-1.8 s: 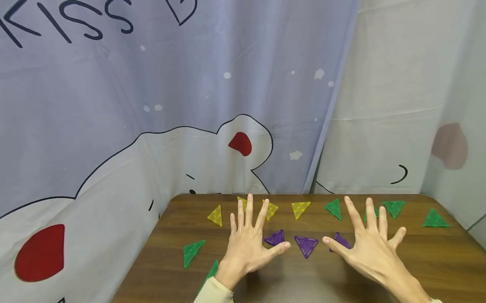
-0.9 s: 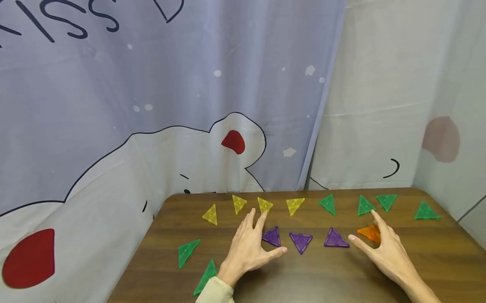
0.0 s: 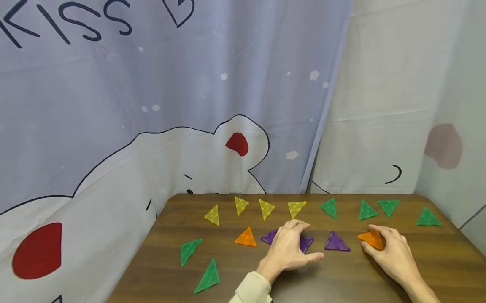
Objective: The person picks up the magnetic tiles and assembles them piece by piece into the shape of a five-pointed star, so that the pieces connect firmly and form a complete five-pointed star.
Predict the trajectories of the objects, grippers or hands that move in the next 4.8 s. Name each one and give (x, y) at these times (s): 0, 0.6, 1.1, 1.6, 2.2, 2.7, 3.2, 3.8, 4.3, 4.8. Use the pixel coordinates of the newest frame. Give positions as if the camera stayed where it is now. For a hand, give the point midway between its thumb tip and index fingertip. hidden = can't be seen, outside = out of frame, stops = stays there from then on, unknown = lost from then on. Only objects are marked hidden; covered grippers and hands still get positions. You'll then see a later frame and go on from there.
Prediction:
orange triangular magnetic tile: (371, 239) (371, 240) (371, 240) (370, 240) (367, 241) (368, 243) (366, 243) (355, 249) (355, 250) (354, 244)
left hand: (312, 238) (325, 234) (331, 242) (326, 243) (330, 243) (325, 239) (333, 246) (334, 246) (332, 242) (300, 228)
right hand: (360, 233) (360, 234) (362, 233) (363, 236) (357, 238) (352, 238) (350, 238) (338, 244) (336, 245) (337, 239)

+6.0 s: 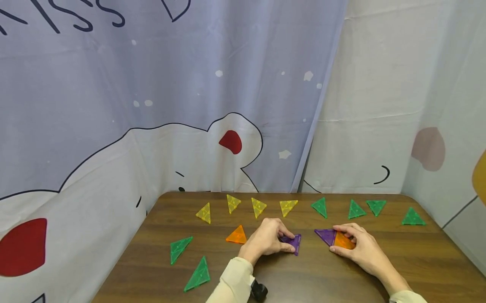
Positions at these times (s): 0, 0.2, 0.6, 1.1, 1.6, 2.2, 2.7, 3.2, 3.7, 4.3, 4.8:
purple triangular magnetic tile: (293, 242) (296, 243) (298, 243) (304, 242) (308, 242) stops
purple triangular magnetic tile: (263, 236) (263, 236) (263, 236) (263, 236) (263, 236) (263, 236) (263, 236) (263, 236) (263, 236) (267, 243) (275, 249)
left hand: (292, 242) (291, 240) (291, 240) (297, 241) (301, 241) (303, 242) (303, 242) (303, 242) (277, 228) (267, 240) (270, 245)

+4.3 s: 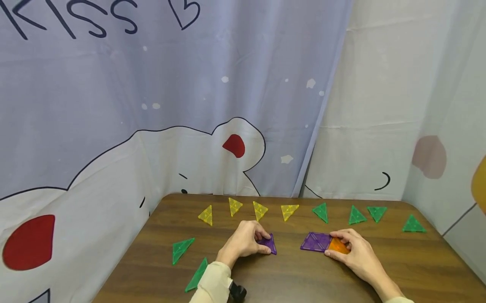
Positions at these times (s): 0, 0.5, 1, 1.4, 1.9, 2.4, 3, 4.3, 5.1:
purple triangular magnetic tile: (269, 244) (276, 250) (281, 261) (287, 269) (294, 276) (298, 278) (309, 273) (333, 273) (339, 265)
left hand: (268, 243) (270, 249) (272, 255) (275, 261) (283, 264) (281, 267) (297, 270) (323, 271) (329, 265)

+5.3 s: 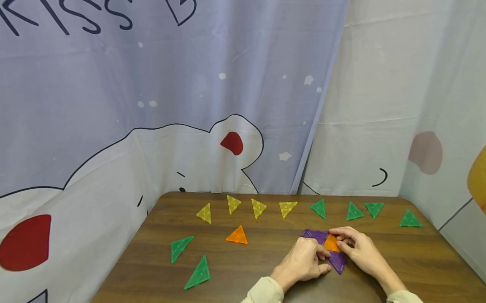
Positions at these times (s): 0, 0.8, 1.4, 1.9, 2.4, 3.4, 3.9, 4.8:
orange triangular magnetic tile: (238, 236) (238, 236) (238, 236) (238, 235) (244, 237) (258, 244) (261, 247) (288, 260)
left hand: (327, 260) (324, 247) (276, 223) (242, 227) (240, 238) (249, 246) (256, 243) (283, 257)

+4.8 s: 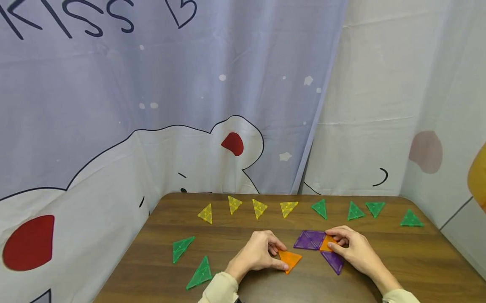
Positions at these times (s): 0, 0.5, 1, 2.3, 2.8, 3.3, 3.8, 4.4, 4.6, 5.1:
purple triangular magnetic tile: (317, 237) (312, 239) (311, 240) stops
orange triangular magnetic tile: (289, 260) (298, 259) (301, 259) (302, 264) (297, 253) stops
left hand: (284, 257) (292, 255) (293, 254) (292, 250) (304, 219) (334, 203) (346, 203) (371, 214) (376, 217) (378, 223)
right hand: (322, 237) (318, 238) (316, 238) (321, 235) (373, 219) (406, 217) (418, 218) (412, 221) stops

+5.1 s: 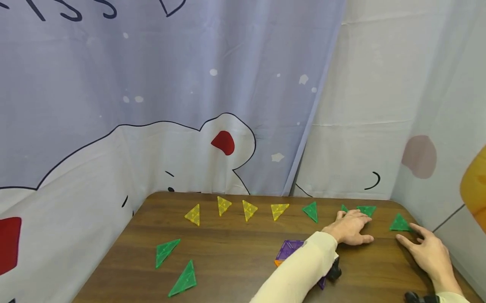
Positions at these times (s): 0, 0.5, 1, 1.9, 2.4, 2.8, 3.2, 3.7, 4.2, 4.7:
green triangular magnetic tile: (400, 224) (393, 227) (382, 231) stops
green triangular magnetic tile: (368, 210) (366, 214) (371, 221) (373, 229) stops
green triangular magnetic tile: (344, 209) (344, 209) (344, 209) (344, 209) (344, 209) (340, 219) (341, 220) (333, 222) (330, 224) (329, 226)
green triangular magnetic tile: (311, 211) (311, 211) (311, 211) (311, 211) (311, 211) (312, 211) (313, 212) (314, 216) (320, 219) (319, 221)
left hand: (369, 228) (367, 233) (368, 234) (369, 230) (313, 205) (307, 215) (305, 216) (305, 220) (310, 224) (310, 222)
right hand: (400, 226) (390, 231) (380, 235) (381, 230) (363, 214) (335, 215) (333, 217) (324, 217) (319, 219) (319, 219)

